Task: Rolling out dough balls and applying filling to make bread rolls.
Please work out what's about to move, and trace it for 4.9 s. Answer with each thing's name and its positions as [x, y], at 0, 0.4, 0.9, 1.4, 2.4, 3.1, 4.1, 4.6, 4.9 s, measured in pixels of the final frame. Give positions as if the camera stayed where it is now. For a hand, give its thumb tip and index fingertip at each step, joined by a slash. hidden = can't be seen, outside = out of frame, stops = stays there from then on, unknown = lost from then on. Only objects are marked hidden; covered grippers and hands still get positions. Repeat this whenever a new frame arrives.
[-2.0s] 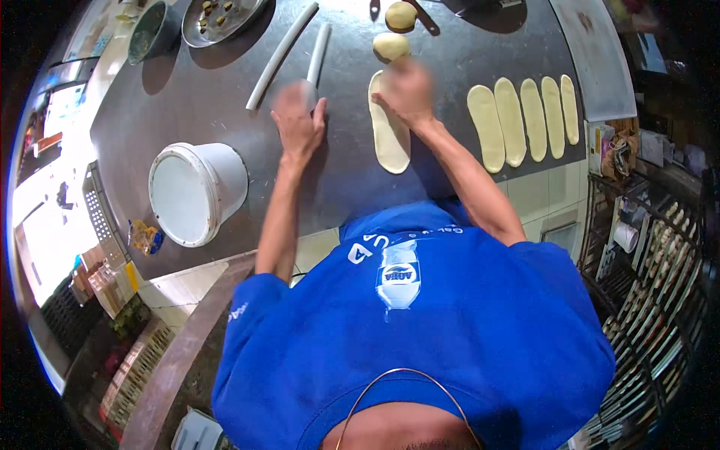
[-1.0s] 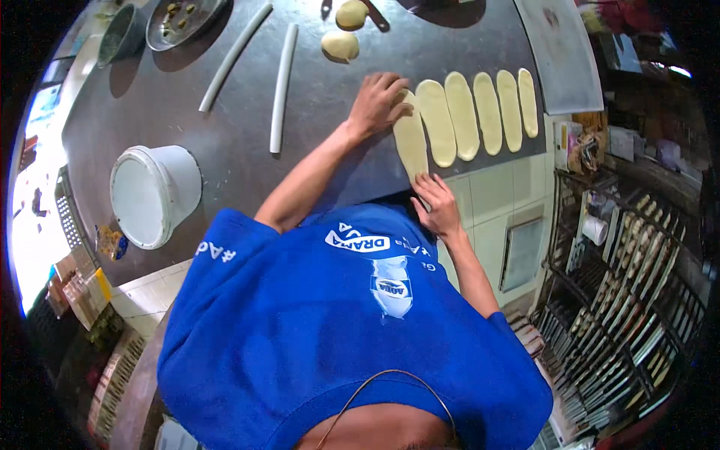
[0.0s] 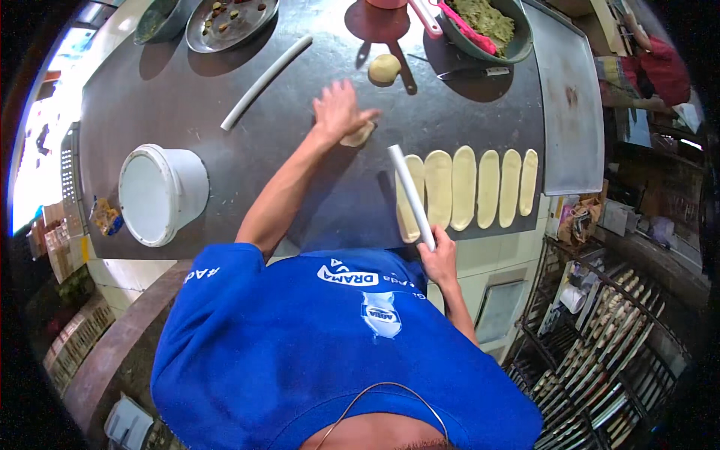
pale dough piece: [357, 133] [358, 135] [347, 99] [347, 79] [346, 93] [341, 102] [381, 201] stops
pale dough piece: [384, 69] [462, 113] [445, 118] [445, 118] [445, 118] [445, 118] [445, 118] [450, 122] [349, 93]
white rolling pin: [412, 197] [469, 204] [404, 130] [334, 65] [336, 125] [319, 129] [291, 128] [308, 123] [284, 106]
left hand: [374, 112]/[349, 92] [469, 123]/[457, 89] [364, 110]/[345, 93] [322, 72]/[316, 50] [335, 159]/[317, 123] [293, 165]/[290, 148] [383, 172]/[387, 158] [301, 157]/[293, 140] [272, 154]/[268, 139]
right hand: [420, 245]/[422, 235] [440, 244]/[443, 236] [417, 187]/[420, 172] [362, 63]/[364, 46] [363, 139]/[376, 115] [368, 100]/[380, 81] [387, 257]/[383, 250] [438, 131]/[459, 125] [353, 98]/[365, 74]

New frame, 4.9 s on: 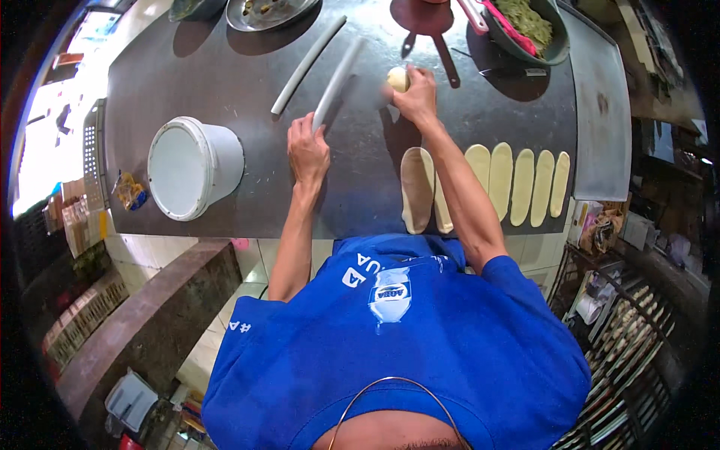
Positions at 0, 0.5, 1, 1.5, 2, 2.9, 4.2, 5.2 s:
pale dough piece: [398, 80] [397, 66] [397, 58] [401, 80] [395, 81] [383, 196] [383, 210] [383, 210]
white rolling pin: [336, 87] [390, 56] [391, 58] [388, 113] [387, 135] [370, 144] stops
grey-white rolling pin: [307, 64] [307, 64] [303, 64] [302, 67] [302, 67] [302, 67] [372, 124] [374, 79]
left hand: [321, 133]/[317, 118] [374, 38]/[367, 22] [382, 51]/[372, 29] [379, 126]/[367, 96] [354, 154]/[356, 136] [383, 174]/[387, 168] [351, 264]/[337, 248] [132, 212]/[136, 218]
right hand: [406, 84]/[419, 62] [407, 39]/[415, 24] [404, 41]/[418, 31] [417, 122]/[426, 100] [417, 132]/[420, 111] [386, 246]/[380, 243] [337, 212]/[334, 192] [244, 276]/[245, 270]

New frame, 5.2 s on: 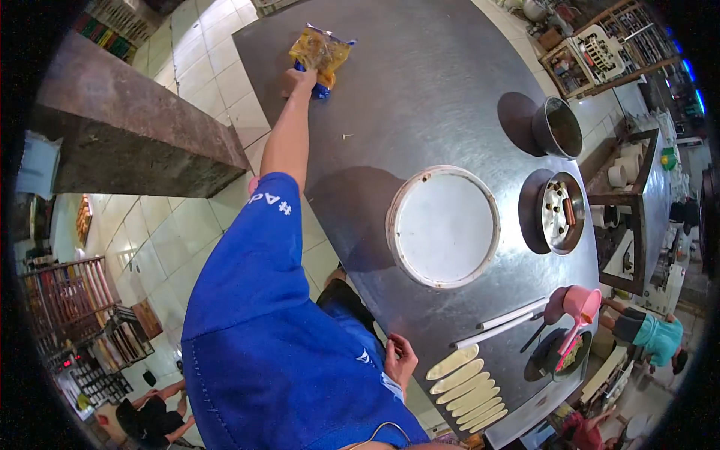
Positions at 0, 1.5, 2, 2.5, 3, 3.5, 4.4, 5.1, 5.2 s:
blue and yellow filling bag: [321, 56] [502, 431] [504, 448] [522, 435] [528, 429] [529, 434] [518, 416] [511, 411] [510, 410]
left hand: [315, 69]/[301, 75] [512, 445]/[512, 441] outside [520, 447]/[525, 446] [523, 437]/[523, 437] [524, 443]/[527, 436] [526, 433]/[525, 427] [511, 429]/[516, 424] [510, 426]/[517, 422]
right hand: [393, 342]/[395, 336] [501, 445]/[502, 439] outside outside outside outside [517, 434]/[521, 433] [514, 427]/[517, 430] [513, 428]/[516, 430]

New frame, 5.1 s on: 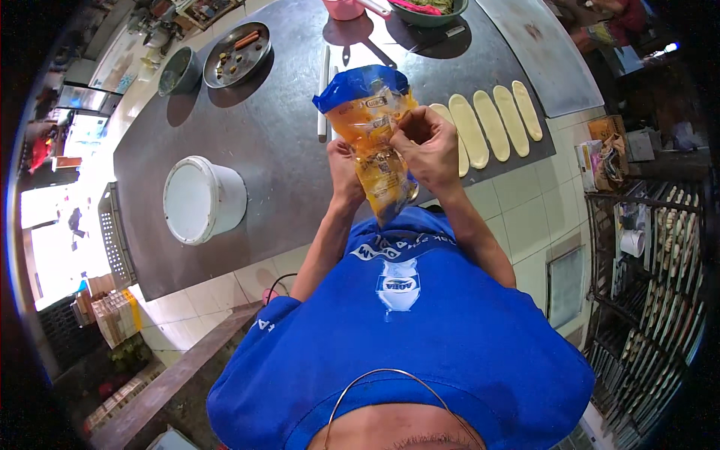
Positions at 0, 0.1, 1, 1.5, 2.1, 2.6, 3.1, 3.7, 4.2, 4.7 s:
blue and yellow filling bag: [374, 137] [375, 138] [401, 106] [387, 115] [478, 37] [445, 76] [474, 49] [434, 109] [433, 109] [464, 123]
left hand: [389, 145]/[386, 130] [390, 143]/[383, 129] [355, 111]/[358, 107] [328, 92]/[331, 86] [300, 115]/[303, 94] [318, 131]/[325, 117] [388, 127]/[383, 100] [349, 127]/[341, 116] [342, 103]/[341, 96] [316, 132]/[333, 130]
right hand: [392, 136]/[399, 128] [396, 137]/[402, 129] [429, 113]/[424, 97] [434, 66]/[437, 27] [535, 4]/outside [480, 48]/[475, 29] outside [580, 81]/[569, 77] [535, 76]/[522, 91] [464, 106]/[470, 115]

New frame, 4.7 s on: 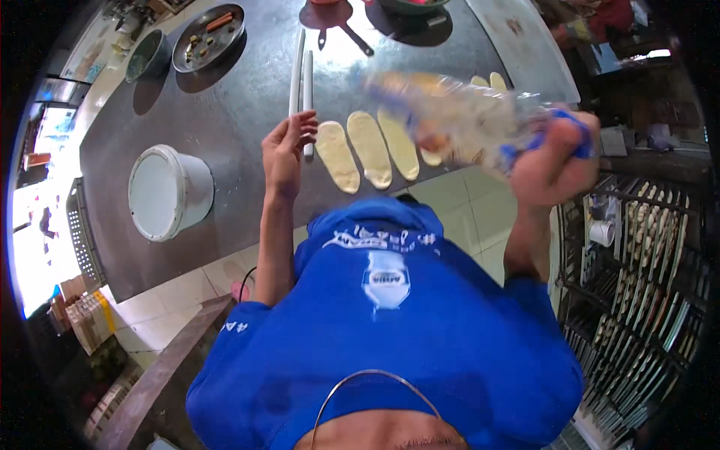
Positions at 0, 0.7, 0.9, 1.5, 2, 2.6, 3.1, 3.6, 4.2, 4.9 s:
white rolling pin: [308, 103] [308, 103] [308, 103] [296, 126] [298, 113] [306, 105] stops
blue and yellow filling bag: [467, 118] [393, 171] [421, 202] [383, 206] [349, 192] [373, 213] [405, 198] [417, 160] [449, 145] [473, 136]
left hand: [295, 123]/[313, 121] [392, 167]/[398, 151] [427, 190]/[435, 171] [319, 192]/[314, 176] [277, 171]/[272, 158] [274, 164]/[270, 152] [283, 158]/[279, 146] [283, 156]/[279, 143] [292, 152]/[290, 139] [298, 149]/[296, 136]
right hand: [469, 101]/[472, 110] [432, 214]/[449, 173] [405, 184]/[413, 160] [348, 171]/[351, 172] [318, 164]/[334, 164] [334, 196]/[348, 196] [368, 170]/[381, 171] [386, 134]/[397, 137] [419, 119]/[429, 121] [446, 109]/[457, 112]

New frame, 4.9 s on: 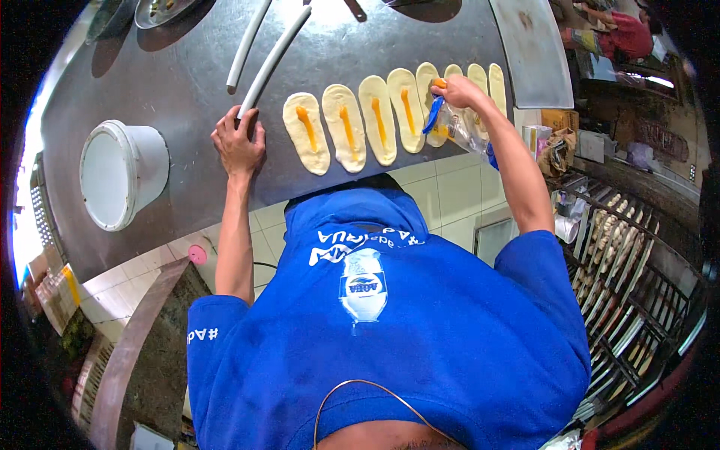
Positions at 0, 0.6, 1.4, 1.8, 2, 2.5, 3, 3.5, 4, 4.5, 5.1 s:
blue and yellow filling bag: [459, 124] [486, 120] [509, 124] [519, 155] [525, 116] [523, 141] [522, 175] [285, 340] [229, 382] [168, 357] [160, 283]
left hand: [257, 124]/[255, 108] [261, 125]/[260, 109] [274, 118]/[274, 100] [271, 121]/[270, 104] [274, 121]/[273, 105] [271, 129]/[269, 113] [268, 144]/[264, 129] [284, 340]/[258, 332] [233, 387]/[231, 380] [169, 362]/[166, 359] [133, 274]/[128, 270]
right hand: [435, 89]/[446, 94] [464, 86]/[470, 89] [493, 94]/[498, 101] [500, 125]/[509, 131] [510, 89]/[518, 96] [506, 118]/[514, 123] [518, 156]/[518, 145] [298, 342]/[283, 331] [231, 382]/[228, 382] [162, 350]/[159, 349] [159, 279]/[159, 278]

